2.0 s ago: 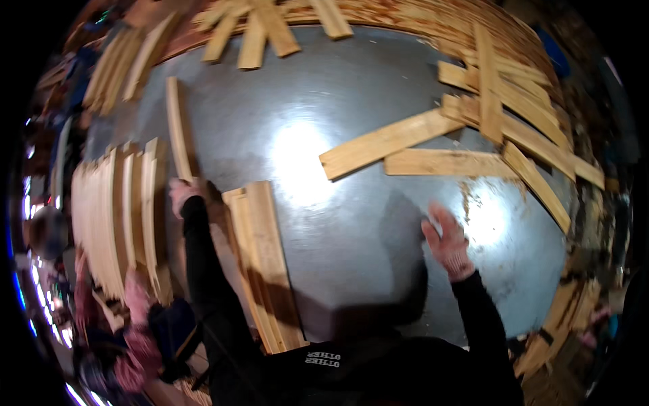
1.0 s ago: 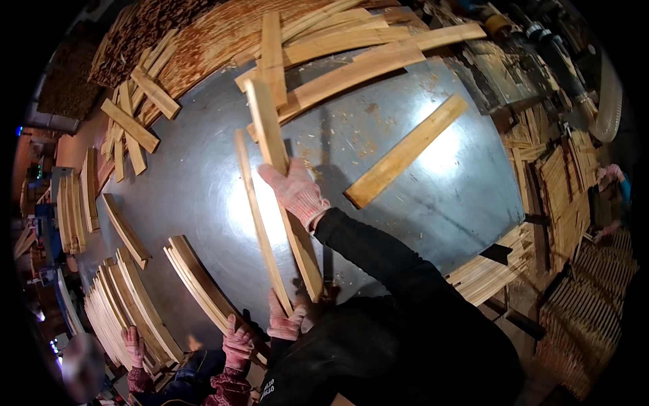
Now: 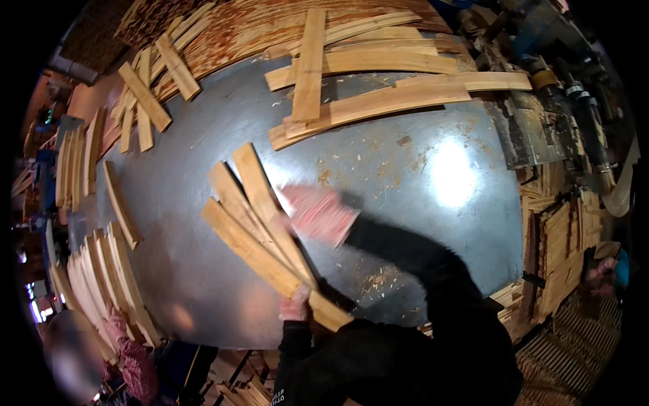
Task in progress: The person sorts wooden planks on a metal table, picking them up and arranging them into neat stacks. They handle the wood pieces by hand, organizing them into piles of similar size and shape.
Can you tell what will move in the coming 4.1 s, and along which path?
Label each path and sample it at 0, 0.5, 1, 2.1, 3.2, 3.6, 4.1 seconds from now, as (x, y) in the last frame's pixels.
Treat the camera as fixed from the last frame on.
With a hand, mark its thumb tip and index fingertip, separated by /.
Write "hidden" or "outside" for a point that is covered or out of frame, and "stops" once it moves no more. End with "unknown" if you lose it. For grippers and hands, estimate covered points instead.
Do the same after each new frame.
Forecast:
light wooden plank: (248, 221) (248, 216) (186, 242) (237, 255) (231, 254) (215, 251) (215, 251)
wide wooden plank: (264, 264) (255, 259) (193, 279) (230, 260) (223, 257) (207, 254) (207, 254)
yellowish wooden plank: (272, 215) (267, 214) (212, 253) (247, 253) (236, 253) (221, 250) (221, 250)
short wood offcut: (309, 123) (313, 145) hidden hidden hidden hidden hidden
pair of wooden planks: (396, 98) (396, 98) (427, 94) (319, 182) (244, 250) (226, 250) (226, 250)
flat wooden plank: (309, 66) (309, 66) (309, 66) (309, 66) (320, 55) (345, 125) (322, 166)
reddish wooden plank: hidden hidden hidden hidden (295, 34) (315, 108) (338, 155)
left hand: (303, 289)/(298, 283) (285, 292)/(282, 286) (251, 317)/(229, 317) (272, 287)/(252, 291) (267, 313)/(232, 303) (273, 239)/(266, 226) (334, 197)/(336, 191)
right hand: (278, 221)/(281, 187) (361, 163)/(359, 149) (459, 104)/(451, 78) (324, 195)/(321, 184) (304, 100)/(332, 67) (350, 147)/(320, 149) (345, 188)/(355, 170)

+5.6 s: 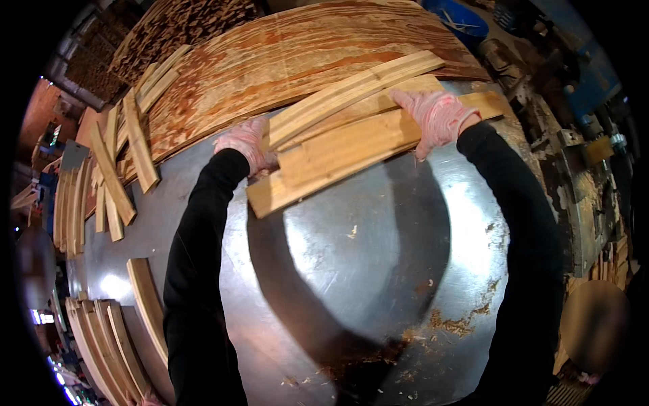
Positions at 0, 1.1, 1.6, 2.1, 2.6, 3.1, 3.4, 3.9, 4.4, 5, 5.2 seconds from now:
bundle of wooden planks: (350, 96) outside outside outside outside outside outside outside outside (173, 336) (170, 366)
pale wooden plank: hidden (344, 363) (350, 380) (343, 354) (336, 373) stops
left hand: (276, 156)/(261, 124) outside outside outside/(290, 402) outside outside outside outside outside/(275, 402) outside outside
right hand: (425, 150)/(398, 94) (337, 403)/(335, 384) outside/(335, 405) (346, 387)/(342, 379) outside/(315, 402) outside outside/(310, 401) outside/(307, 392) outside/(307, 394) (245, 350)/(240, 315) (222, 344)/(203, 323)

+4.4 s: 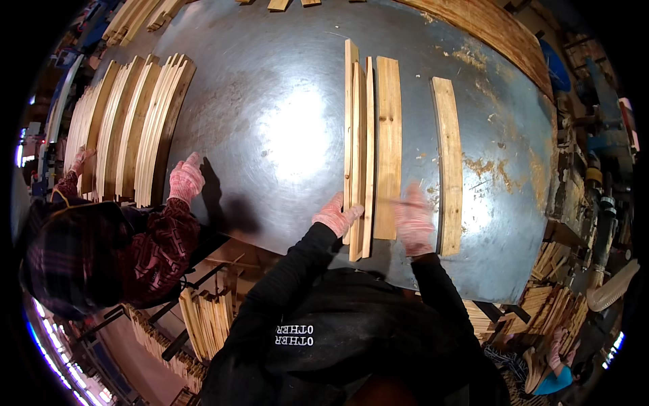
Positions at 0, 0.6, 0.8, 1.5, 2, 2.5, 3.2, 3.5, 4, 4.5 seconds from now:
bundle of wooden planks: (359, 154) (384, 64) (319, 94) (283, 129) (245, 100) (210, 97) (210, 97) hidden hidden hidden
pale wooden plank: (449, 164) (449, 164) (449, 164) (442, 169) (434, 133) (283, 150) (222, 121) hidden hidden hidden
knotted wooden plank: (388, 147) (388, 147) (388, 147) (388, 147) (388, 147) (388, 147) (439, 157) (427, 171) (284, 136) (187, 117)
left hand: (360, 207)/(352, 197) (245, 248)/(244, 233) (253, 226)/(252, 207) (267, 219)/(253, 205) (247, 202)/(223, 184) (265, 221)/(260, 212) (374, 213)/(355, 183) (390, 169)/(393, 121) (281, 148)/(273, 149) (196, 132)/(175, 120)
right hand: (387, 201)/(409, 183) (416, 108)/(418, 91) (388, 100)/(375, 83) (431, 182)/(460, 171) (469, 131)/(467, 113) (396, 157)/(428, 141) (432, 179)/(411, 160) (427, 235)/(407, 197) (436, 182)/(438, 173) (387, 200)/(393, 187)

